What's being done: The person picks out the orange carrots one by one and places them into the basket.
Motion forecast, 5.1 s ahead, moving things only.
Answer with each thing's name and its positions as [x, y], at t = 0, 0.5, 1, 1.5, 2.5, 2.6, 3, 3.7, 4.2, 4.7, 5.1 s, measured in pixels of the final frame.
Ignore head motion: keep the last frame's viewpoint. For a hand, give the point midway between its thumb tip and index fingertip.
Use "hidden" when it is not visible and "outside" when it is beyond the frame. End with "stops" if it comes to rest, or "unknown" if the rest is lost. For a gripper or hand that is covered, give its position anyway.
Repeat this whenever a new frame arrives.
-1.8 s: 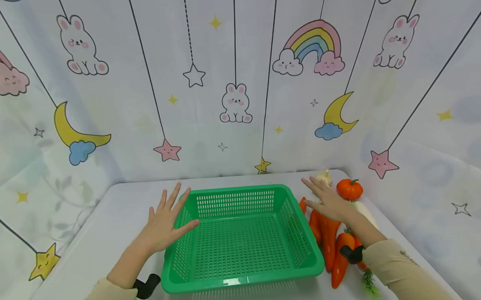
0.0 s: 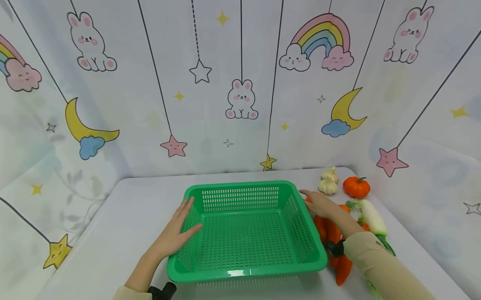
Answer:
orange carrot with leafy top: [308, 203] [308, 204] [308, 204] [308, 204] [314, 193] [316, 191] [317, 186] [305, 178] [286, 179] [269, 182] [254, 185]

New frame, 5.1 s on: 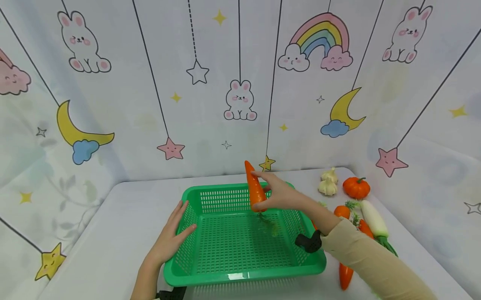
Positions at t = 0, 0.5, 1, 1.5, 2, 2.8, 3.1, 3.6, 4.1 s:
orange carrot with leafy top: [256, 188] [239, 195] [224, 206] [216, 214] [211, 220] [205, 235] [205, 235] [200, 241] [198, 242]
right hand: [253, 190] [235, 195] [221, 206] [213, 215] [207, 220] [200, 235] [199, 236] [198, 236] [199, 228]

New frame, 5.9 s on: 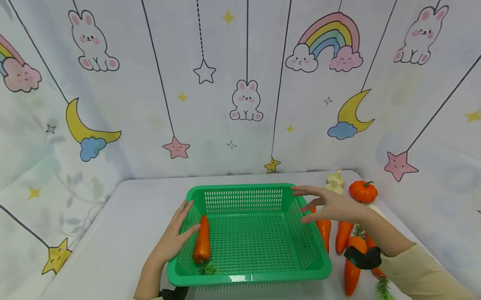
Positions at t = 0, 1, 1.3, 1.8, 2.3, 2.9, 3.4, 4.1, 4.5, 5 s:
long orange carrot: [325, 232] [325, 232] [325, 232] [325, 232] [325, 232] [325, 236] [327, 235] [332, 231] [328, 225] [318, 221]
right hand: [299, 204] [325, 206] [324, 209] [326, 221] [325, 224] [321, 230] [324, 227] [328, 216] [324, 208] [313, 204]

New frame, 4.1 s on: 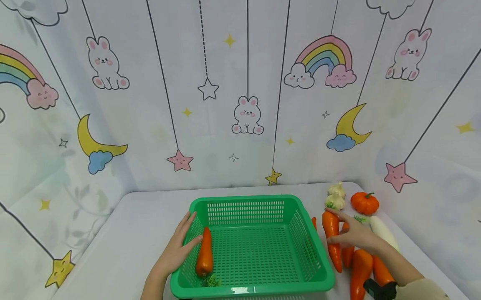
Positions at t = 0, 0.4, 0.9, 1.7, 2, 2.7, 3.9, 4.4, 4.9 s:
long orange carrot: [333, 238] [328, 232] [318, 228] [282, 218] [271, 218] [246, 223] [223, 243] [220, 250] [218, 252]
right hand: [328, 224] [324, 217] [314, 212] [277, 206] [264, 206] [239, 213] [216, 235] [214, 241] [214, 241]

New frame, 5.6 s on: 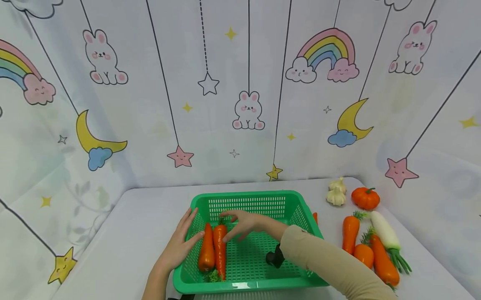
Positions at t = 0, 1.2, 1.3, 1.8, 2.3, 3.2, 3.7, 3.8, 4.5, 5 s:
right hand: [222, 229] [257, 220] [262, 218] [290, 206] [308, 204] [319, 206] [316, 210] [316, 212] [312, 225] [311, 226]

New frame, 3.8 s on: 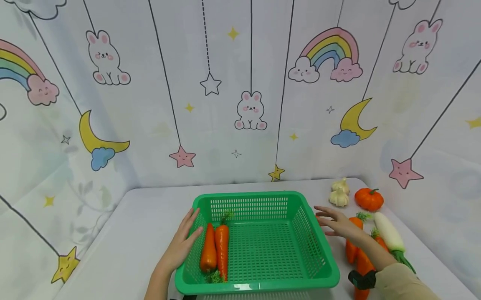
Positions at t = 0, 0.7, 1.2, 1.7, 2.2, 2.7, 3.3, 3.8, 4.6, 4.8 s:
orange carrot with bushy leaves: [319, 220] [319, 220] [320, 224] [320, 223] [327, 218] [323, 215] [303, 212] [278, 212] [251, 217] [247, 224]
right hand: [319, 213] [315, 225] [314, 227] [318, 222] [326, 212] [324, 207] [303, 202] [277, 203] [250, 210] [243, 216]

